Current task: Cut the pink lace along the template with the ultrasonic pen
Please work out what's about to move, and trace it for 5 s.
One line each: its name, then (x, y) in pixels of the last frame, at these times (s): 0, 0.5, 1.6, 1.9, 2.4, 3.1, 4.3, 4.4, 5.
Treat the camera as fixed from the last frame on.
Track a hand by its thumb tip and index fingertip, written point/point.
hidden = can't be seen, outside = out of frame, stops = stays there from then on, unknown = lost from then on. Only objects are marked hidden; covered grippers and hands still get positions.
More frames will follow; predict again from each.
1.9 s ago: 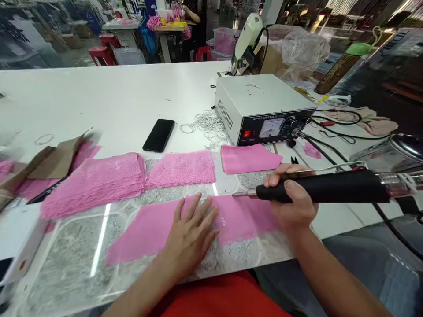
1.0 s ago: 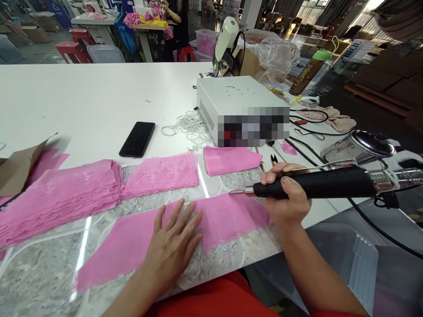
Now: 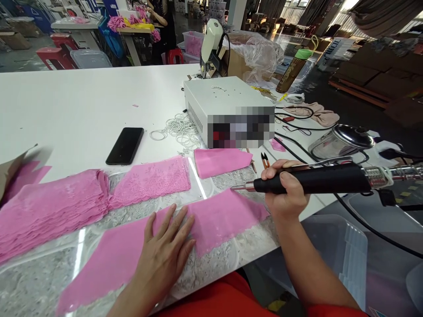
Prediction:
black ultrasonic cutting pen: (314, 180) (336, 185) (383, 203) (378, 202) (404, 212) (417, 217) (301, 259) stops
pink lace piece: hidden hidden hidden hidden hidden hidden (159, 248) (150, 250) (154, 244)
left hand: (188, 236)/(196, 217) (188, 237)/(197, 217) (185, 236)/(195, 215) (184, 234)/(195, 214) (183, 235)/(195, 215) (183, 241)/(196, 224) (95, 263)/(98, 264) (82, 279)/(86, 278) (70, 307)/(77, 302)
right hand: (281, 174)/(285, 170) (296, 178)/(300, 174) (331, 194)/(336, 188) (321, 191)/(327, 187) (345, 199)/(350, 194) (351, 199)/(357, 192) unknown

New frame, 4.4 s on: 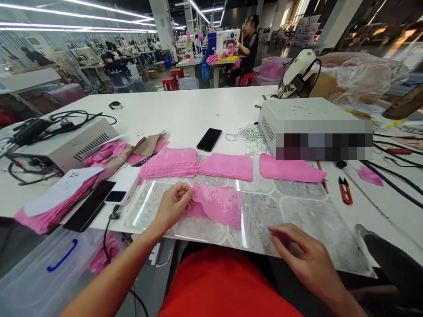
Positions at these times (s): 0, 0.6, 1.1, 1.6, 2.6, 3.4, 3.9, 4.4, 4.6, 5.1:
pink lace piece: (217, 204) (217, 205) (212, 205) (209, 197) (220, 166) (214, 166) (203, 202) (201, 209) stops
left hand: (195, 191)/(192, 194) (181, 205)/(182, 206) (172, 212)/(176, 204) (171, 196)/(175, 201) (201, 167)/(201, 171) (201, 158)/(202, 162) (168, 203)/(166, 210) (199, 171)/(198, 175) (198, 169)/(198, 173) (197, 162)/(198, 165)
right hand: (274, 240)/(270, 236) (239, 193)/(240, 197) (229, 204)/(226, 197) (226, 197)/(227, 204) (226, 166)/(223, 168) (219, 171)/(219, 162) unknown

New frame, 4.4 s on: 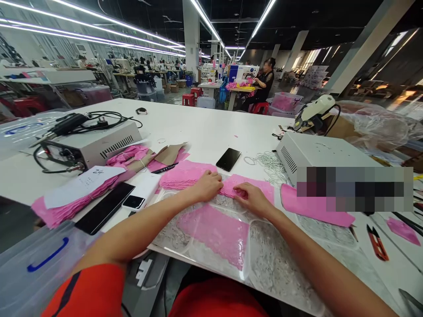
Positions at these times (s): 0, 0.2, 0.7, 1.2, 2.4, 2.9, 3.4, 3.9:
pink lace piece: hidden hidden hidden (266, 178) (311, 254) stops
plain pink fabric piece: hidden hidden hidden hidden (310, 196) (314, 199) (316, 199) (319, 202)
left hand: (220, 189)/(218, 192) (219, 186)/(218, 191) (220, 180)/(220, 183) (264, 188)/(256, 190) (291, 200)/(289, 200) (296, 200)/(293, 195) (299, 198)/(295, 193) (291, 204)/(285, 206)
right hand: (235, 196)/(232, 190) (238, 196)/(233, 191) (230, 182)/(228, 184) (278, 166)/(277, 168) (329, 205)/(325, 205) (320, 207)/(312, 206) (309, 207)/(305, 203) (341, 224)/(333, 222)

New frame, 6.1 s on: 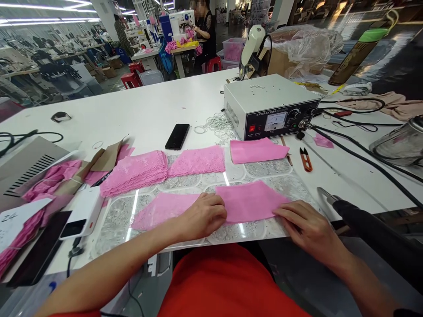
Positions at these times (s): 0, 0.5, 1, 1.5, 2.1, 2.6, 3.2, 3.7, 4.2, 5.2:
plain pink fabric piece: (249, 201) (241, 195) (221, 206) (175, 215) (175, 216) (173, 215) (169, 208) stops
plain pink fabric piece: hidden (271, 203) (271, 203) (271, 203) (271, 203) (271, 203) (271, 203) (271, 203) (247, 203) (245, 201)
left hand: (224, 217)/(224, 223) (219, 207)/(219, 212) (211, 197)/(213, 204) (167, 201)/(168, 211) (158, 211)/(163, 211) (150, 209)/(160, 202) (153, 223)/(162, 212) (149, 226)/(155, 220) (195, 225)/(207, 217) (208, 220)/(225, 219)
right hand: (284, 215)/(273, 212) (256, 207)/(249, 204) (236, 189)/(224, 187) (199, 196)/(193, 197) (208, 220)/(207, 226) (198, 227)/(194, 231) (209, 195)/(208, 201) (195, 208)/(194, 209) (260, 209)/(250, 204) (272, 212)/(263, 206)

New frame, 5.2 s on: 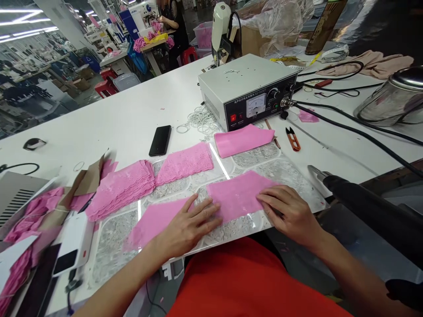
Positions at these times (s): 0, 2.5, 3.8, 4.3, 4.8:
black ultrasonic cutting pen: (377, 220) (415, 212) outside outside (308, 213)
plain pink fabric piece: (239, 195) (250, 191) stops
left hand: (203, 225)/(220, 220) (241, 206)/(253, 189) (243, 206)/(254, 190) (241, 207)/(253, 191) (199, 221)/(219, 214)
right hand: (266, 202)/(255, 198) (338, 191)/(386, 177) (409, 188)/(401, 177) (405, 188)/(404, 175) (325, 212)/(326, 198)

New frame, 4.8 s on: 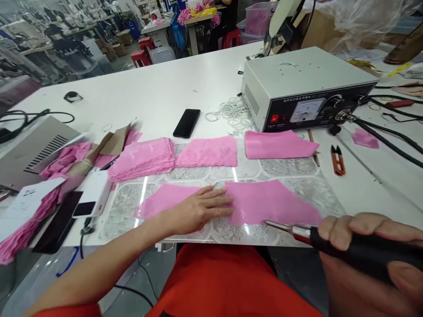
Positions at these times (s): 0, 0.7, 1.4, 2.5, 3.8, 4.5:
black ultrasonic cutting pen: (373, 255) (318, 256) (301, 251) (244, 250) (232, 245) (232, 250)
left hand: (210, 212)/(232, 212) (213, 215)/(234, 214) (213, 214)/(234, 213) (184, 235)/(197, 220) (178, 240)/(190, 217) (178, 248)/(192, 228)
right hand: (383, 257)/(387, 241) (299, 251)/(297, 230) (290, 247)/(287, 233) (238, 255)/(234, 232) (223, 244)/(222, 226) (221, 249)/(219, 232)

